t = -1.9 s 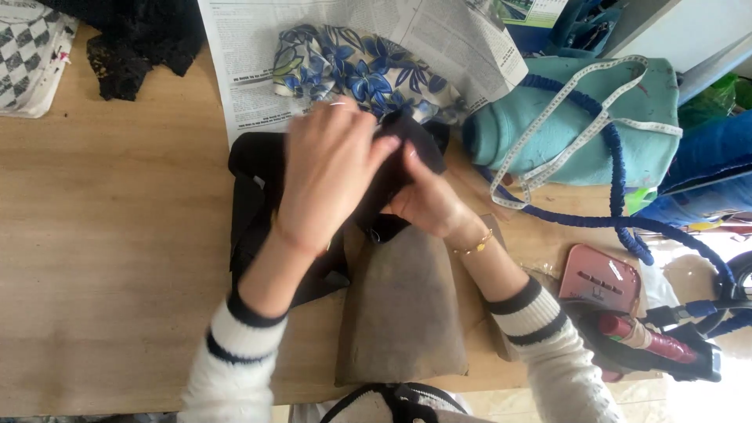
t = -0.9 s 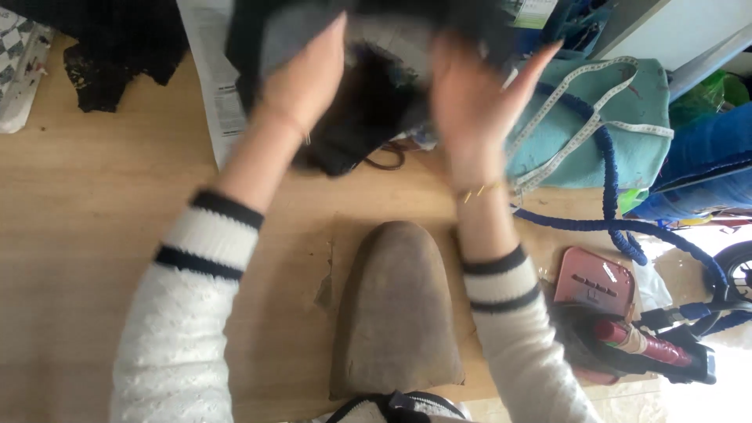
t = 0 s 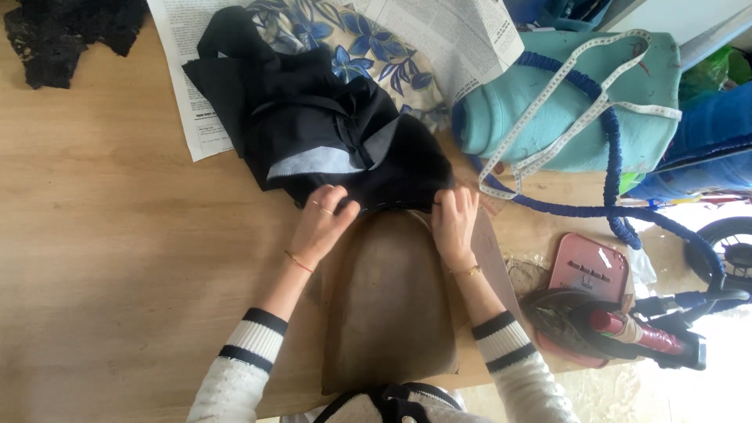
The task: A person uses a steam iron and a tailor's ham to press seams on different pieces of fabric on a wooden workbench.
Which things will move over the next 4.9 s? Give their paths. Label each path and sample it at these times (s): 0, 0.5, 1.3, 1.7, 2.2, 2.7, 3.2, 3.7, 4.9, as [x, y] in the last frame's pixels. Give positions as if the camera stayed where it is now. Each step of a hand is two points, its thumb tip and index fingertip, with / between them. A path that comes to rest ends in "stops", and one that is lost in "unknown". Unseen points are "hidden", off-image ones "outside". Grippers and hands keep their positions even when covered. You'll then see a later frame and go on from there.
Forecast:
black garment: [323, 129] [328, 151] [327, 155] [334, 170] [332, 182] [328, 177] [326, 178] [328, 175] [321, 170]
blue floral press cloth: [358, 56] [358, 56] [358, 56] [358, 56] [358, 56] [358, 56] [358, 56] [358, 56] [347, 69]
left hand: [350, 206]/[355, 202] [353, 246]/[361, 241] [333, 228]/[320, 224] [353, 264]/[330, 254] [367, 275]/[352, 267] [403, 276]/[388, 237] [404, 274]/[386, 234] [410, 283]/[399, 243] [397, 276]/[373, 233]
right hand: [437, 201]/[439, 202] [432, 246]/[429, 225] [433, 237]/[431, 231] [445, 240]/[428, 232] [447, 250]/[448, 232] [402, 260]/[404, 222] [421, 281]/[442, 249] [405, 279]/[413, 233] [395, 100]/[400, 97]

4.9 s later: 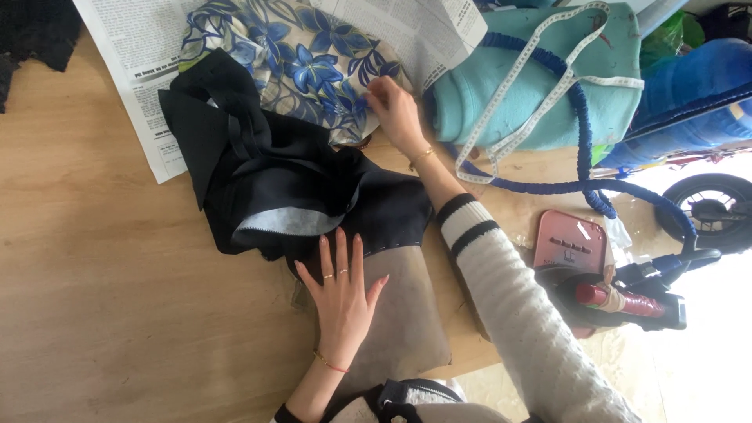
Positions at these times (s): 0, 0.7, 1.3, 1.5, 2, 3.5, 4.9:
black garment: [296, 176] [321, 204] [321, 204] [301, 182] stops
blue floral press cloth: [311, 68] [297, 71] [360, 109] [343, 117] stops
left hand: [386, 275]/[357, 235] [351, 149]/[330, 102] [332, 156]/[319, 132] [371, 246]/[372, 239] [369, 253]/[373, 240] [390, 286]/[396, 245] [385, 289]/[379, 244]
right hand: [365, 95]/[370, 91] [375, 80]/[378, 92] [494, 96]/[500, 85] [398, 249]/[396, 246] [386, 252]/[395, 257] [424, 249]/[427, 247] [403, 301]/[394, 248]

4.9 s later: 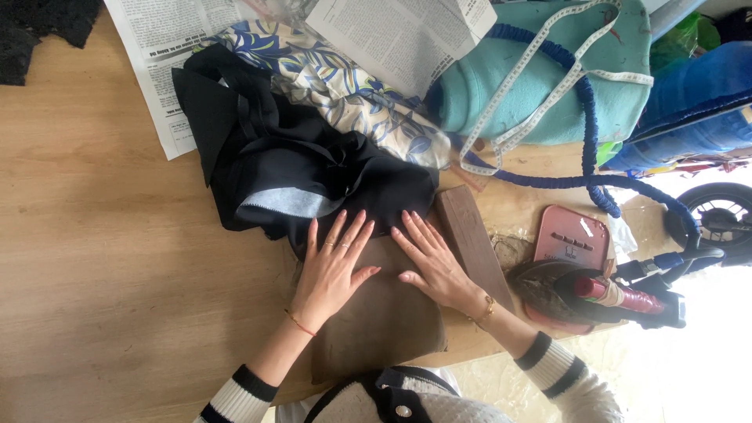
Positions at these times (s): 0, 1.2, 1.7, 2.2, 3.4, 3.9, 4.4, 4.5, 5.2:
black garment: [300, 162] [223, 121] stops
blue floral press cloth: [343, 94] [386, 114] [418, 91] [357, 108] [405, 141] [387, 152] [362, 192] [362, 188] [348, 195]
left hand: [380, 269]/[375, 224] [328, 81]/[327, 79] [315, 94]/[306, 62] [138, 65]/[118, 20] [326, 132]/[317, 123] [297, 246]/[306, 243] [385, 273]/[377, 230] [385, 277]/[369, 229] [428, 277]/[418, 225]
right hand: [397, 281]/[391, 229] [469, 122]/[475, 100] [538, 71]/[545, 61] [534, 66]/[523, 81] [551, 82]/[546, 66] [519, 220]/[516, 220] [373, 284]/[376, 227] [380, 281]/[387, 223] [502, 319]/[531, 280]

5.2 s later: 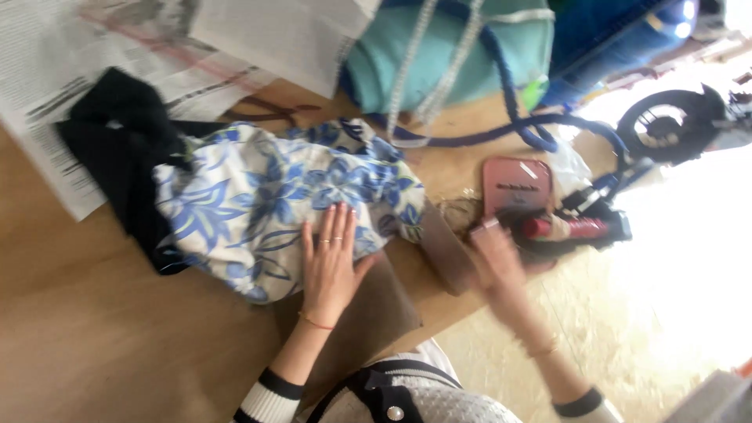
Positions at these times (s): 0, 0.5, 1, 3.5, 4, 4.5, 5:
steam iron with red handle: [555, 233] [543, 232] [501, 242] [332, 245] [348, 225] [359, 227] [356, 242]
left hand: [380, 260]/[355, 213] [383, 265]/[366, 221] [323, 305]/[276, 273] outside outside/[232, 420] outside outside
right hand: [463, 279]/[478, 235] [533, 246]/[553, 210] [505, 237]/[499, 192] [317, 264]/[316, 219] [324, 214]/[337, 195] [335, 222]/[350, 194] [339, 251]/[356, 225]

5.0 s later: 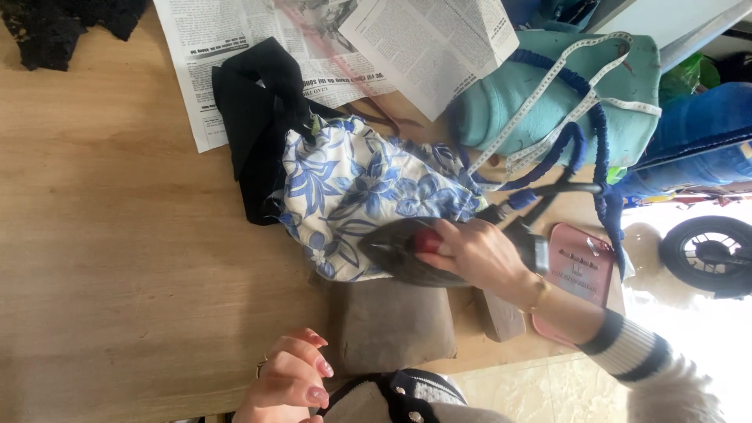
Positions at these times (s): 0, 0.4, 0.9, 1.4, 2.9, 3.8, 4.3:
blue floral press cloth: [370, 190] [370, 190] [370, 190] [370, 190] [376, 199] [378, 88] [375, 87]
steam iron with red handle: [449, 253] [478, 249] [435, 248] [444, 248] [569, 289] [603, 296] [603, 296]
wooden clapper block: [503, 315] [503, 315] [503, 315] [503, 315] [503, 315] [503, 315] [493, 246]
left hand: [320, 418]/[318, 407] [321, 386]/[326, 378] [307, 390]/[312, 384] [310, 391]/[315, 391] [386, 276]/[386, 267] [389, 183]/[401, 170] [350, 285]/[348, 259]
right hand: [422, 257]/[443, 239] [458, 246]/[474, 230] [407, 256]/[427, 232] [415, 253]/[437, 229] [572, 263]/[572, 256] [560, 275]/[554, 261] [480, 259]/[503, 217]

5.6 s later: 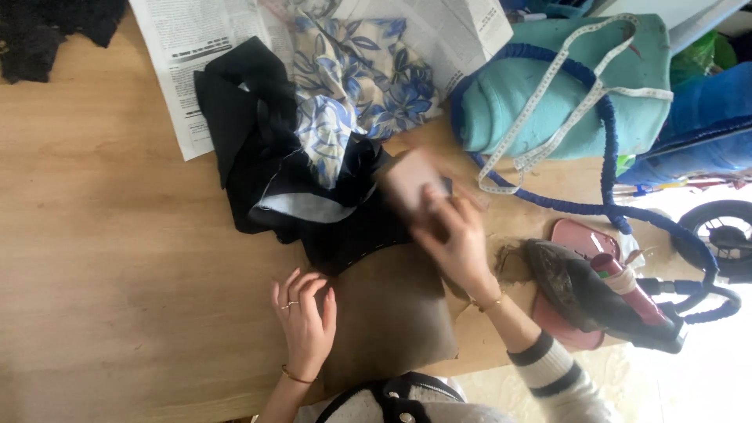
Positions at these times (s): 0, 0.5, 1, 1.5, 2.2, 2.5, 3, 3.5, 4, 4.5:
black garment: [311, 188] [324, 180] [352, 189] [346, 203] [323, 207] [444, 167] [337, 183] [348, 209] [332, 200] [322, 188]
wooden clapper block: [429, 211] [484, 225] [489, 230] stops
brown tailor's ham: [388, 308] [388, 308] [394, 305] [396, 309] [366, 306] [424, 299] [365, 293] [385, 306] [373, 308] [364, 305]
left hand: [328, 291]/[324, 284] [378, 200]/[363, 184] [339, 177]/[330, 180] [256, 170]/[254, 174] [316, 256]/[313, 228] [352, 229]/[345, 221] [326, 237]/[307, 218] [350, 201]/[359, 194] [315, 163]/[319, 154] [324, 269]/[301, 259]
right hand: [416, 229]/[428, 193] [463, 222]/[483, 191] [429, 282]/[435, 264] [434, 305]/[461, 260] [421, 293]/[419, 251] [506, 302]/[504, 245] [414, 274]/[427, 251] [439, 287]/[453, 243] [408, 277]/[421, 254] [413, 289]/[403, 261]

